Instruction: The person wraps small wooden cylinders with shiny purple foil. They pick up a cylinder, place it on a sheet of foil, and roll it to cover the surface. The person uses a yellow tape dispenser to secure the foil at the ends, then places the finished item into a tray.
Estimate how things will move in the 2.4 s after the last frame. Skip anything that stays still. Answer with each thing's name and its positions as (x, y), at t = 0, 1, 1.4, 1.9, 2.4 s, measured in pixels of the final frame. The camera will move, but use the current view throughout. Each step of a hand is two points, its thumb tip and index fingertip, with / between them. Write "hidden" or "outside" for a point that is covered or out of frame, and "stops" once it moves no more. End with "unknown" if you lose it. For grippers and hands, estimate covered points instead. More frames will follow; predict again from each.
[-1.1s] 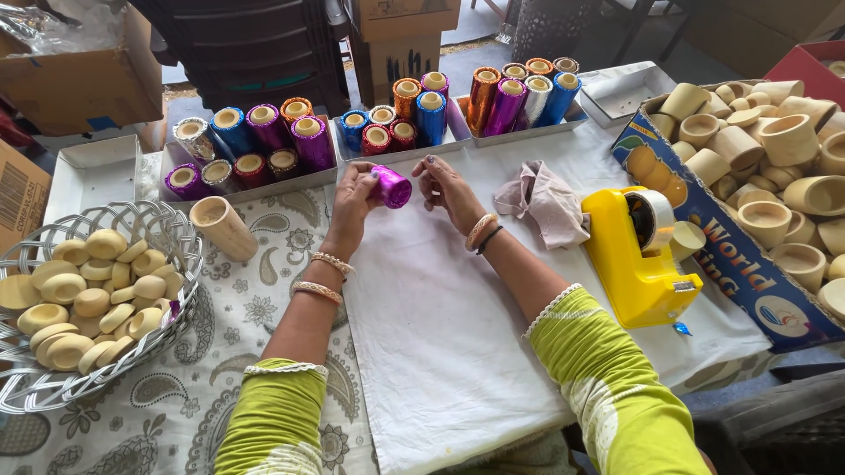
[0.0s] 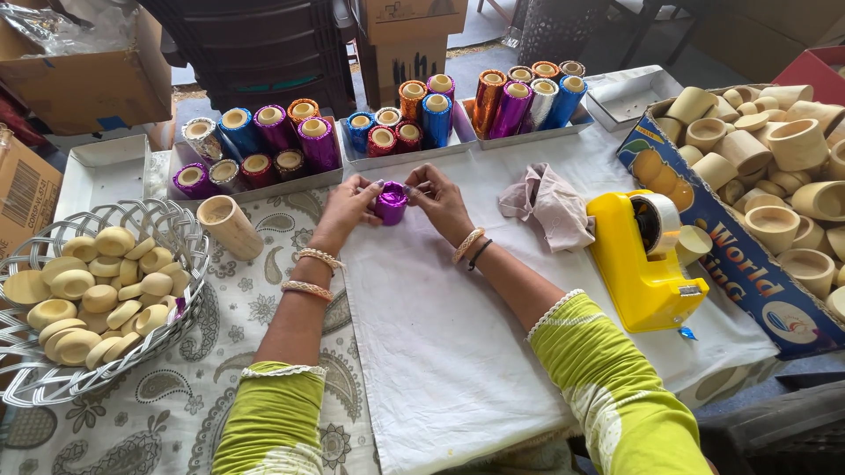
left hand: (378, 184)/(376, 188) (383, 221)/(375, 185) (407, 201)/(396, 166) (408, 201)/(399, 172) (397, 187)/(392, 160)
right hand: (405, 190)/(408, 183) (392, 210)/(394, 185) (394, 213)/(402, 188) (429, 181)/(424, 170) (410, 183)/(403, 175)

